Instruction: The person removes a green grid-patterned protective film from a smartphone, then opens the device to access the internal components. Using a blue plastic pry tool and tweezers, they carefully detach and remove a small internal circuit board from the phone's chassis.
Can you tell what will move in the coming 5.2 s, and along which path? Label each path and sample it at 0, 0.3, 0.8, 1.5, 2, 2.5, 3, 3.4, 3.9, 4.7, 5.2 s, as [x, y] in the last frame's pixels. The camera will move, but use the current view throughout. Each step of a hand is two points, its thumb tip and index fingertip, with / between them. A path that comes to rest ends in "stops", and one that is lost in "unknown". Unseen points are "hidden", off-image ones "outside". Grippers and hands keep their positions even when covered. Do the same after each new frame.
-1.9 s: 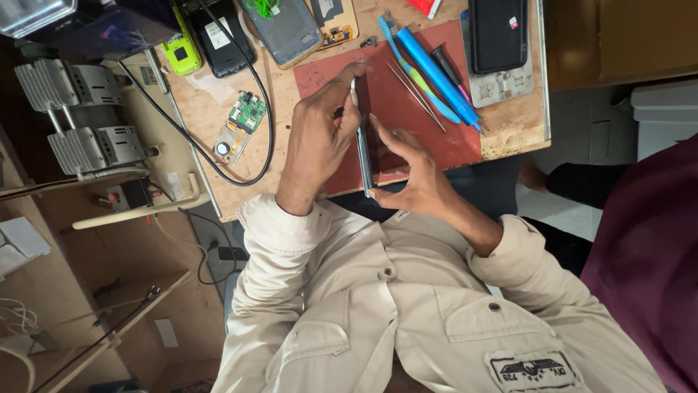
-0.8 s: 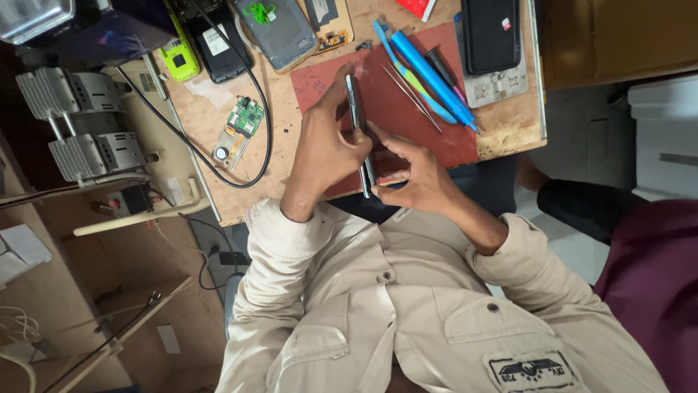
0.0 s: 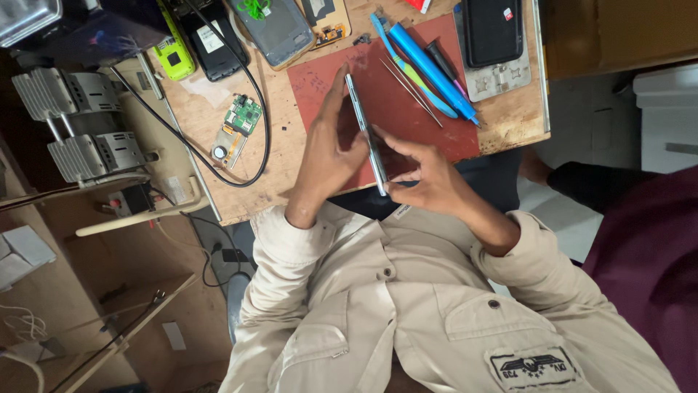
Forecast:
smartphone body: [368, 135] [380, 121] [386, 133] [373, 130] [339, 129] [341, 129] [344, 128] [342, 128] [341, 127] [333, 127] [335, 131]
light blue phone back cover: [364, 135] [372, 121] [371, 131] [372, 129] [341, 122] [340, 121] [344, 124] [344, 125] [343, 124] [334, 124] [336, 125]
left hand: [362, 134]/[340, 62] [394, 167]/[343, 76] [384, 178]/[363, 87] [343, 151]/[370, 94] [350, 136]/[286, 73] [361, 146]/[296, 75] [350, 138]/[295, 79] [336, 122]/[299, 82] [321, 103]/[299, 72] [342, 129]/[293, 79] [357, 153]/[302, 87]
right hand: [388, 187]/[377, 129] [402, 180]/[385, 126] [391, 190]/[381, 128] [422, 167]/[388, 126] [385, 179]/[370, 145] [391, 175]/[371, 140] [393, 173]/[374, 140] [391, 174]/[372, 142] [391, 173]/[369, 140] [380, 160]/[363, 134] [375, 167]/[362, 145]

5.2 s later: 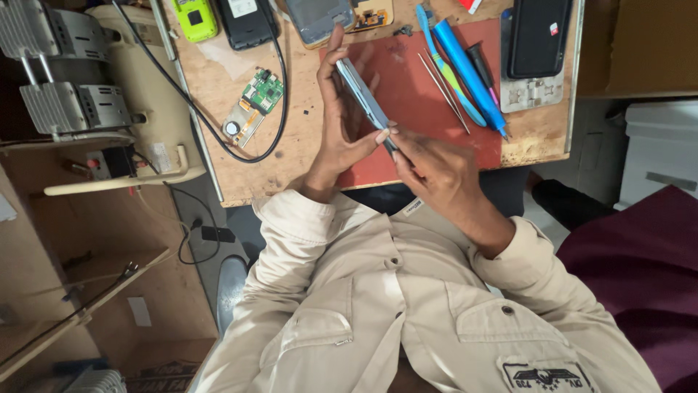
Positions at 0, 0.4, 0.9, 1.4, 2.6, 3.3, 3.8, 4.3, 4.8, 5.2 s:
smartphone body: [366, 107] [364, 107] [364, 102] [363, 103] [376, 101] [372, 101] [380, 96] [370, 113] [361, 118] [360, 126]
light blue phone back cover: [369, 100] [368, 99] [367, 93] [366, 94] [378, 99] [378, 98] [382, 85] [371, 108] stops
left hand: [384, 133]/[340, 55] [384, 139]/[337, 49] [382, 132]/[335, 46] [386, 132]/[332, 50] [405, 133]/[360, 66] [406, 145]/[359, 57] [409, 132]/[345, 42] [402, 146]/[323, 53] [385, 147]/[327, 41] [378, 143]/[327, 43]
right hand: [400, 151]/[394, 125] [399, 151]/[395, 120] [406, 141]/[396, 118] [402, 144]/[396, 119] [398, 122]/[392, 96] [396, 111]/[393, 72] [408, 101]/[403, 80] [399, 128]/[395, 82] [392, 158]/[377, 104] [403, 150]/[382, 107]

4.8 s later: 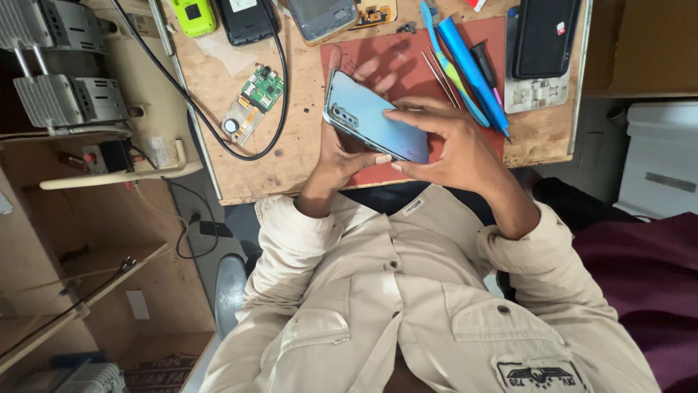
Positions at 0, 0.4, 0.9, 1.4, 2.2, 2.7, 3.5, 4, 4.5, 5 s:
smartphone body: [371, 129] [369, 135] [374, 138] [374, 135] [366, 131] [391, 128] [392, 125] [390, 126] [388, 126] [389, 140]
light blue phone back cover: [376, 119] [378, 115] [386, 109] [395, 100] [458, 40] [376, 47] [364, 49] [364, 49] [364, 49] [376, 46]
small camera lens cover: hidden hidden hidden hidden [324, 137] [351, 144] [357, 144] [360, 144] [342, 47] [354, 41]
small phone board module: hidden hidden hidden hidden [405, 154] [434, 135] [432, 136] hidden hidden hidden
left hand: [395, 159]/[337, 50] [387, 154]/[337, 52] [387, 154]/[343, 53] [390, 157]/[347, 60] [357, 147]/[326, 86] [371, 148]/[348, 117] [363, 145]/[357, 136] [353, 150]/[351, 141] [337, 73]/[322, 25] [351, 91]/[345, 23]
right hand: [401, 168]/[387, 115] [411, 161]/[392, 117] [422, 153]/[400, 108] [436, 139]/[411, 97] [490, 41]/[489, 34] [403, 35]/[399, 13] [461, 116]/[460, 64] [403, 158]/[405, 112] [401, 163]/[402, 117] [410, 170]/[402, 122]

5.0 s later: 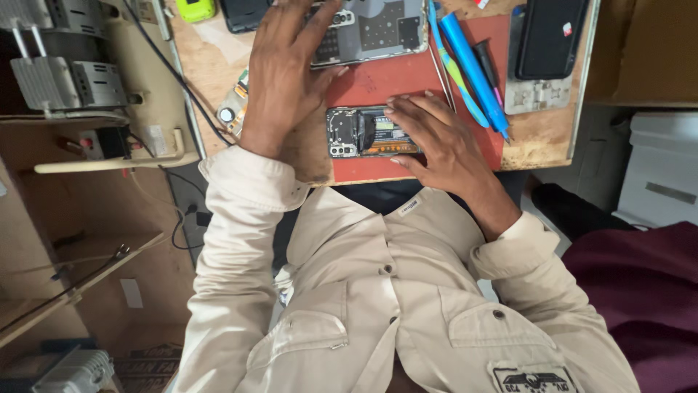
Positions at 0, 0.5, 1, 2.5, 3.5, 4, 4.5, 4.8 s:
smartphone body: [377, 131] [384, 129] [389, 118] [371, 130] stops
light blue phone back cover: [365, 29] [339, 51] stops
small camera lens cover: [339, 19] [340, 1] [340, 1] hidden hidden hidden hidden hidden
blue electric screwdriver: [476, 74] [476, 74] [476, 74] [532, 92] [471, 115] [462, 118] [463, 111] [474, 113]
left hand: [339, 75]/[334, 2] [367, 163]/[372, 97] [373, 161]/[379, 69] [395, 185]/[418, 143] [398, 187]/[415, 145] [400, 180]/[411, 138] [395, 107]/[396, 96] [406, 111]/[408, 96]
right hand: [396, 162]/[389, 111] outside/[686, 36] [499, 72]/[503, 61] [520, 101]/[673, 77] [463, 129]/[523, 113] [467, 128]/[501, 112] [464, 121]/[531, 95] [472, 116]/[541, 95]

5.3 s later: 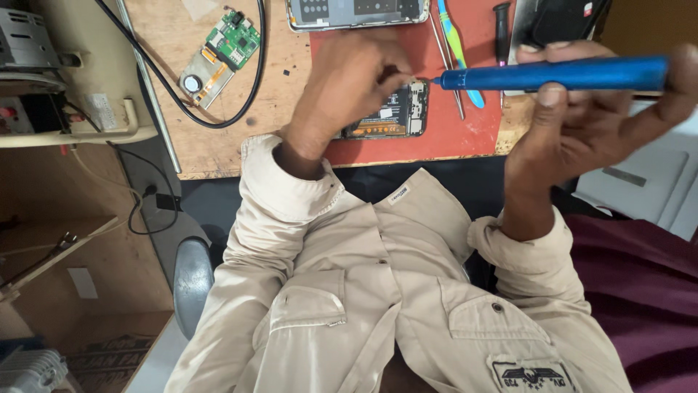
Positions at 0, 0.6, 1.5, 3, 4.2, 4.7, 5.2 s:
blue electric screwdriver: [554, 76] [524, 75] [479, 86] [524, 63] [518, 132] [510, 135] [507, 135]
left hand: [406, 77]/[402, 71] [398, 61]/[395, 55] [402, 62]/[398, 57] [409, 82]/[407, 75] [382, 55]/[389, 50] [384, 48]/[404, 29] [385, 101]/[423, 89]
right hand: [549, 85]/[691, 66] [519, 82]/[633, 62] [466, 91]/[519, 74] [514, 83]/[620, 55] [517, 135]/[604, 120] [505, 140]/[587, 125] [507, 137]/[587, 126]

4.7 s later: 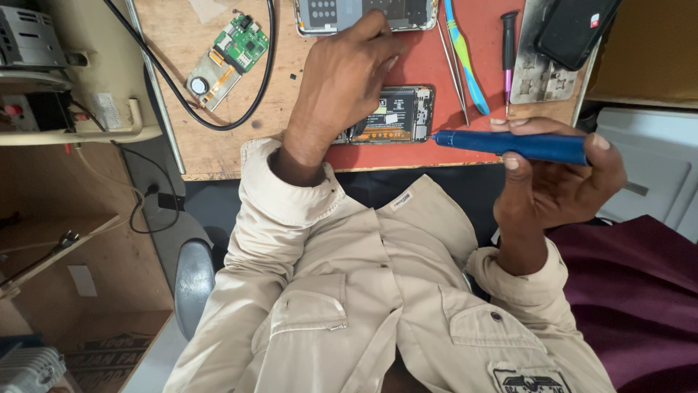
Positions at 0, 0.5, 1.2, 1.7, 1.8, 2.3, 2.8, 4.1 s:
blue electric screwdriver: [515, 145] [512, 145] [511, 148] [490, 170] [489, 168] [499, 159] [506, 158] [563, 135]
small phone board module: [422, 115] [422, 115] [422, 115] [422, 115] [422, 115] [420, 117] [422, 116] [384, 59]
left hand: [391, 58]/[411, 39] [391, 109]/[429, 98] [394, 99]/[423, 80] [401, 141]/[419, 93] [403, 146]/[418, 92] [411, 142]/[416, 90] [411, 141]/[418, 90] [370, 51]/[372, 33]
right hand: [510, 150]/[592, 137] [512, 147]/[591, 137] [508, 153]/[587, 142] [480, 176]/[536, 174] [480, 176]/[536, 174] [494, 164]/[558, 161] [499, 164]/[569, 156] [565, 136]/[682, 135]

